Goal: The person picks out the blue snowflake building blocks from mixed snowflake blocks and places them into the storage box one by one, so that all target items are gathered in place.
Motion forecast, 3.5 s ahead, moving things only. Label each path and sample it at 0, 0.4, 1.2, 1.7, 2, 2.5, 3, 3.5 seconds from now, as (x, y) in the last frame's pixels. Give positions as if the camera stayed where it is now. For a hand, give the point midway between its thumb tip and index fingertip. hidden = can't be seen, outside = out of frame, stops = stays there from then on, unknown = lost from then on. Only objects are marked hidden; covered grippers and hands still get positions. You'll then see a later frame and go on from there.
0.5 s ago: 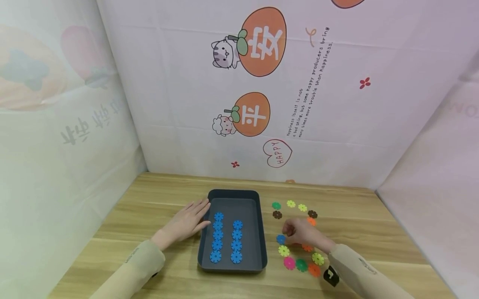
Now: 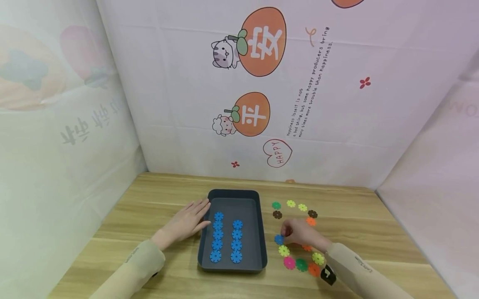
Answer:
blue snowflake block: (279, 239) (278, 239) (275, 220) (245, 209) (240, 213) (238, 214) stops
right hand: (287, 240) (284, 240) (282, 217) (253, 205) (247, 209) stops

